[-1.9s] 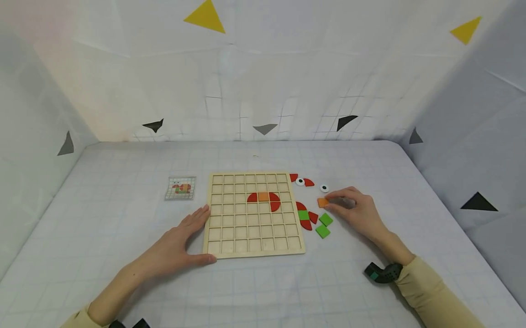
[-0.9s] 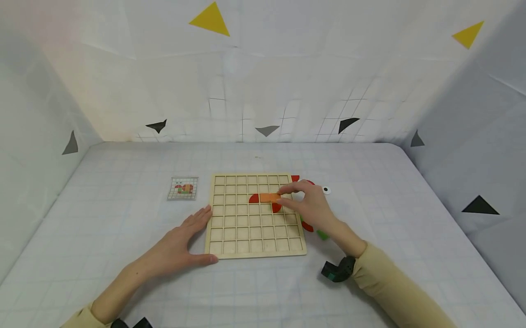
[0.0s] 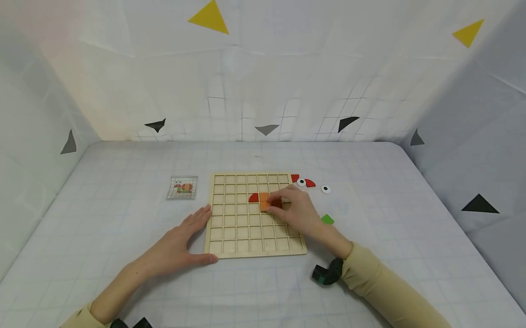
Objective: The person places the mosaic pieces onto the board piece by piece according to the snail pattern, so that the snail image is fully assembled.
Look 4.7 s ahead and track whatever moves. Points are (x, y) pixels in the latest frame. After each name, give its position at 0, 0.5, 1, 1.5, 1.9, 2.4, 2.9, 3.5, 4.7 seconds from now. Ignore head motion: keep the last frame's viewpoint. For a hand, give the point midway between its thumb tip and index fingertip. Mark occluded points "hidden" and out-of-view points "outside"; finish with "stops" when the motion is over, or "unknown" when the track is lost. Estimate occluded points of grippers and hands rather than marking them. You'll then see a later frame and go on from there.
right hand: (272, 205) (272, 208) (272, 208) (272, 208) (272, 208) (286, 196) (317, 200) (319, 215) (321, 212)

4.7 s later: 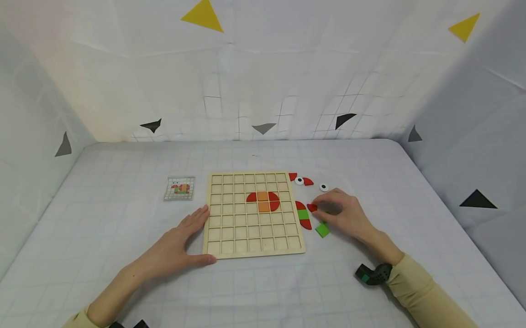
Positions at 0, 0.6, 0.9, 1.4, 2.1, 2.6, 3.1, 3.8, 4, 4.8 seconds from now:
red quarter-circle tile: (312, 208) (303, 200) (285, 199) (260, 199) (253, 205) stops
right hand: (319, 210) (311, 202) (292, 200) (265, 199) (258, 206) (257, 207) (258, 207) (258, 207) (258, 207) (299, 182)

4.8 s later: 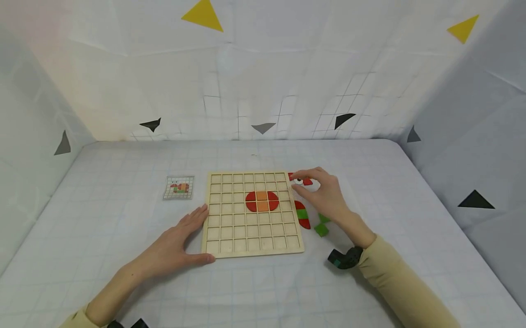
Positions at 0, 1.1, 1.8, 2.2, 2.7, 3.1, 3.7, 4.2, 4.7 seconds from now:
red quarter-circle tile: (307, 182) (308, 180) (308, 176) (296, 184) (282, 204) (276, 212) (276, 216) stops
right hand: (298, 182) (311, 181) (312, 178) (302, 185) (287, 205) (281, 215) stops

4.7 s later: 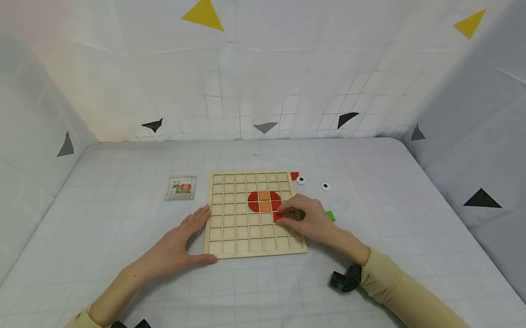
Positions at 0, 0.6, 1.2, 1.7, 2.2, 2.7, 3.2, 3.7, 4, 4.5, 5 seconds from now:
green square tile: (302, 214) (302, 214) (302, 214) (302, 214) (302, 214) (304, 212) (305, 204) (304, 203) (306, 201) (290, 204) (268, 214)
red quarter-circle tile: (302, 205) (302, 205) (302, 205) (302, 205) (302, 205) (301, 204) (300, 196) stops
right hand: (283, 219) (284, 217) (284, 217) (305, 197) (315, 201) (312, 207) (314, 202) (314, 201) (315, 200) (300, 203) (278, 214)

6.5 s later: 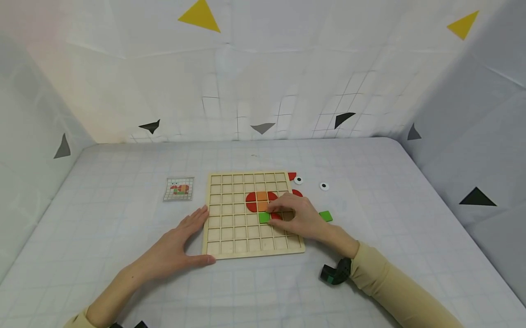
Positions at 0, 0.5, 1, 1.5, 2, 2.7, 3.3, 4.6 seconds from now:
green square tile: (325, 216) (325, 216) (325, 216) (325, 216) (324, 212) (321, 208) (289, 206) (252, 217)
right hand: (275, 218) (275, 216) (309, 205) (331, 210) (331, 212) (332, 209) (298, 206) (259, 216)

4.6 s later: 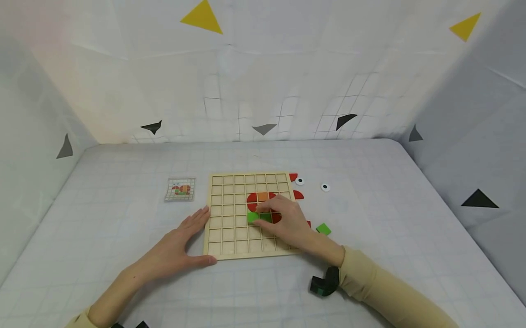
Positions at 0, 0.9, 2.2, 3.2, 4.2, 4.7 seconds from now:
red quarter-circle tile: (309, 223) (309, 223) (309, 223) (309, 223) (304, 216) (286, 208)
right hand: (260, 217) (259, 220) (283, 196) (310, 223) (312, 217) (294, 209)

